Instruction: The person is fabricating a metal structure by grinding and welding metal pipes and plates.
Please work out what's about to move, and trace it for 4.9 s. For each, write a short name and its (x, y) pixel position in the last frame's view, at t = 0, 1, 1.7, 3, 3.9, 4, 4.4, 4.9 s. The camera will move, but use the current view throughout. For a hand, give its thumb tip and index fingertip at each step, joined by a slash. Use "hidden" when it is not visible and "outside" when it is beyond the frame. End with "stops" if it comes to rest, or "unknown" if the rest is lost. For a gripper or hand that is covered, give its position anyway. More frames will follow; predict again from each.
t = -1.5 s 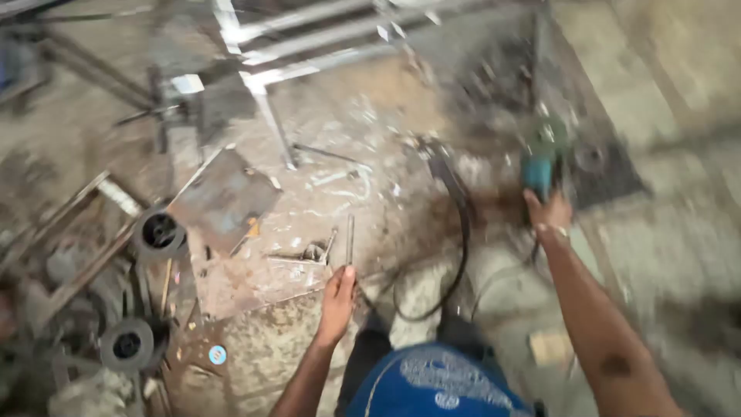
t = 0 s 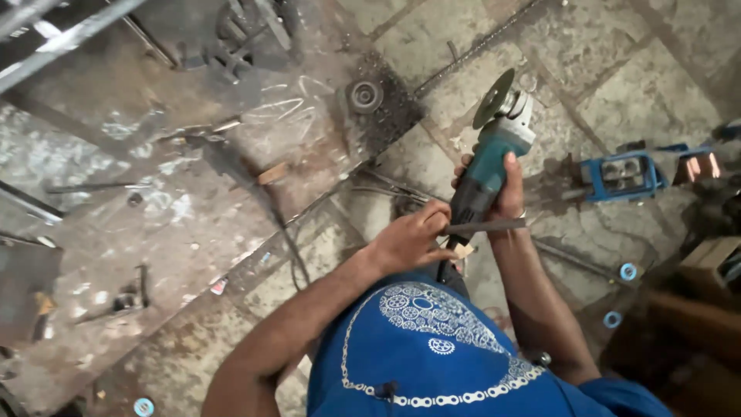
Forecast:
teal angle grinder: (489, 162) (446, 139) (471, 122) hidden (443, 112) (440, 113) (438, 111) (436, 107)
short steel rod: (480, 227) hidden (385, 82) hidden (372, 95) (371, 97) stops
left hand: (454, 260)/(441, 226) (405, 209)/(388, 195) (374, 97)/(360, 101) (354, 172)/(350, 175) (363, 113)/(353, 118) (363, 114)/(353, 119) (364, 115)/(353, 120) (359, 110)/(351, 119)
right hand: (518, 155)/(478, 151) (456, 118)/(438, 133) (459, 124)/(462, 112) (423, 112)/(415, 108) (429, 122)/(433, 107) (427, 123)/(434, 106) (426, 119)/(429, 102) (424, 119)/(426, 98)

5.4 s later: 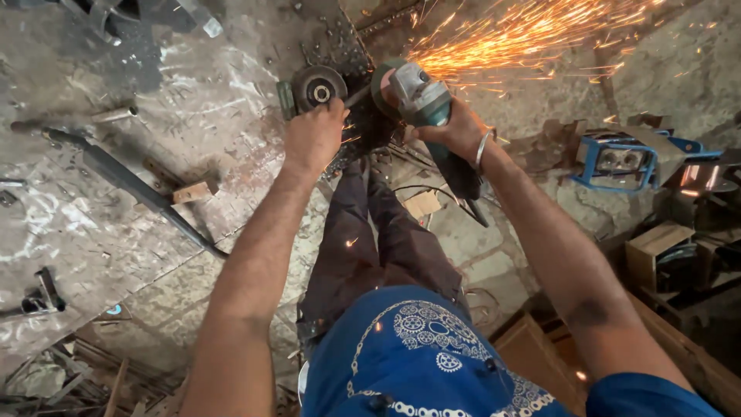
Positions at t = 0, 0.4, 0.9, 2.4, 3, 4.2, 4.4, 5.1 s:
teal angle grinder: (434, 122) (443, 133) (452, 129) (362, 171) (383, 140) (367, 83) (385, 43) (436, 130)
short steel rod: (355, 98) (360, 91) (361, 94) (389, 151) (370, 155) (252, 250) (258, 227) (368, 159)
left hand: (347, 111)/(333, 114) (346, 109)/(337, 116) (343, 117)/(334, 124) (419, 196)/(382, 175) (404, 205)/(380, 184) (282, 264)/(288, 272) (278, 250)/(284, 251) (356, 208)/(350, 203)
right hand: (415, 135)/(422, 98) (425, 140)/(433, 118) (438, 128)/(442, 112) (371, 75)/(356, 114) (415, 66)/(385, 100) (378, 100)/(405, 65) (395, 68)/(426, 38) (367, 176)/(366, 182)

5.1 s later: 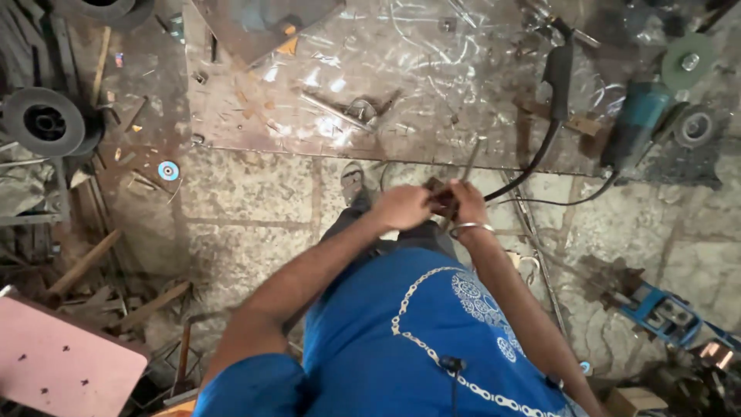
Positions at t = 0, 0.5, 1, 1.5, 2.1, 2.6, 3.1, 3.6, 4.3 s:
short steel rod: (467, 174) (504, 209) (498, 208) (458, 235) (450, 243) (453, 237) (474, 216) (465, 211) (483, 208)
L-shaped welded tube bracket: (359, 112) (369, 115) (337, 126) (316, 177) (331, 181) (341, 176) (350, 155) (346, 168) (333, 155)
left hand: (434, 200)/(428, 195) (363, 106)/(358, 120) (318, 87)/(331, 102) (284, 121)/(309, 136) (319, 126)/(330, 130) (325, 117)/(332, 110) (356, 113)/(363, 102) (370, 142)/(364, 154) (336, 123)/(351, 138)
right hand: (456, 186)/(448, 190) (495, 220)/(493, 228) (508, 232)/(511, 218) (491, 258)/(493, 232) (492, 274)/(493, 250) (482, 261)/(492, 253) (495, 236)/(509, 231) (481, 227)/(510, 230) (500, 231)/(519, 240)

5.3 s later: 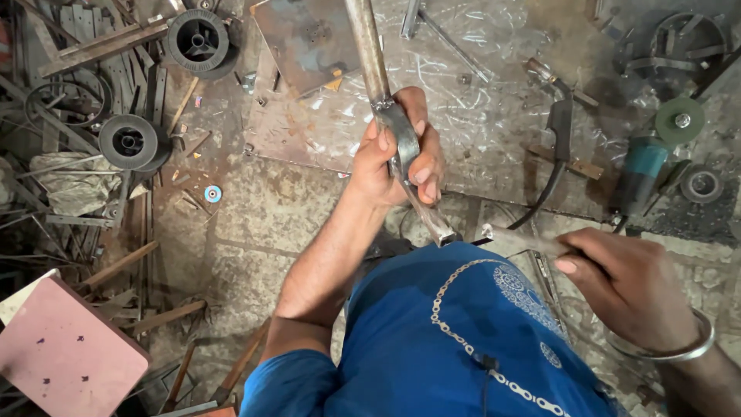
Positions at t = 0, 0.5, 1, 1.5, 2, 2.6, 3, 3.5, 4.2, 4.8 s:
short steel rod: (535, 244) (525, 240) (529, 221) (541, 203) (532, 198) (509, 193) (500, 160) (490, 152) (496, 160) (500, 174)
L-shaped welded tube bracket: (396, 133) (397, 119) (395, 118) (397, 127) (396, 135) (407, 145) (450, 149) (440, 143) (447, 154) (448, 156)
wooden-handled hammer: (572, 164) (572, 164) (572, 164) (572, 164) (572, 164) (572, 164) (572, 164) (572, 164) (572, 164) outside
left hand: (379, 136)/(413, 129) (381, 114)/(416, 113) (376, 105)/(409, 110) (400, 117)/(413, 115) (404, 125)/(405, 128) (422, 133)/(421, 132) (461, 135)/(452, 151) (478, 168)/(476, 137) (483, 161)/(475, 159) (485, 166)/(484, 161)
right hand: (554, 262)/(566, 247) (555, 264)/(570, 245) (571, 251)/(584, 226) (585, 238)/(599, 210) (568, 221)/(617, 227) (539, 205)/(566, 206) (521, 173)/(525, 171) (506, 162)/(515, 158) (554, 208)/(552, 200) (655, 150)/(659, 161)

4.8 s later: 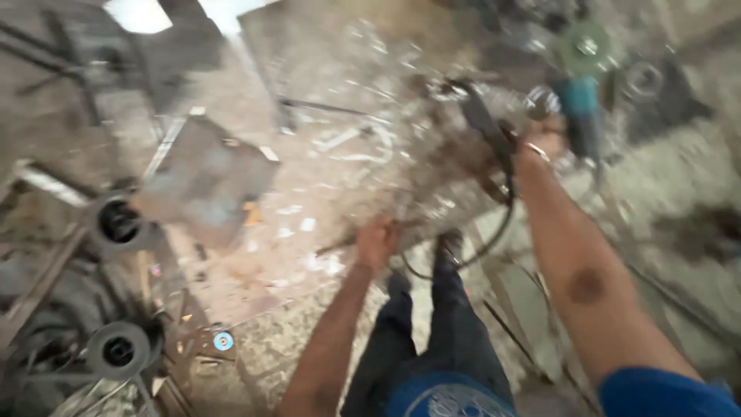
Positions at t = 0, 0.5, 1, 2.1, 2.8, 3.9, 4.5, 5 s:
short steel rod: (412, 222) (393, 208) (403, 213) (403, 211) (403, 213) (406, 216) (405, 212) (408, 209)
wooden-handled hammer: (515, 137) outside (297, 358) outside (277, 412) (290, 337) (235, 392) (267, 405)
left hand: (394, 226)/(392, 220) (379, 225)/(376, 226) (380, 229)/(375, 228) (380, 226)/(374, 225) (381, 225)/(376, 223) (387, 225)/(379, 224) (385, 222)/(379, 221) (386, 217)/(380, 216)
right hand: (526, 109)/(539, 111) (500, 202)/(493, 208) (443, 248)/(459, 238) (465, 239)/(470, 234) (483, 242)/(494, 230) (452, 232)/(467, 231) (499, 237)/(497, 234) (504, 247)/(495, 236)

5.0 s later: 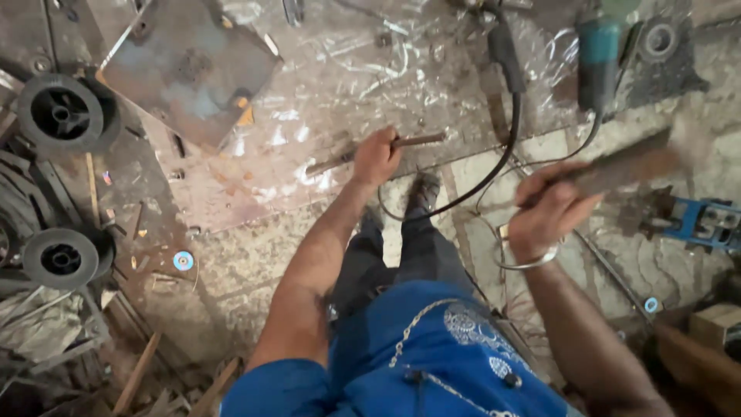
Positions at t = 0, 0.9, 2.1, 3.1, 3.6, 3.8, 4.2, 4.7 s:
short steel rod: (425, 139) (422, 140) (420, 138) (413, 133) (414, 130) stops
wooden-handled hammer: (619, 168) (539, 171) (554, 157) (515, 110) (446, 130) (504, 108) (511, 113) (446, 113)
right hand: (549, 181)/(535, 171) (498, 177)/(503, 180) (499, 169)/(504, 166) (499, 150)/(500, 152) (462, 157)/(477, 154) (483, 149)/(489, 148) (475, 155)/(481, 157) (455, 150)/(471, 149)

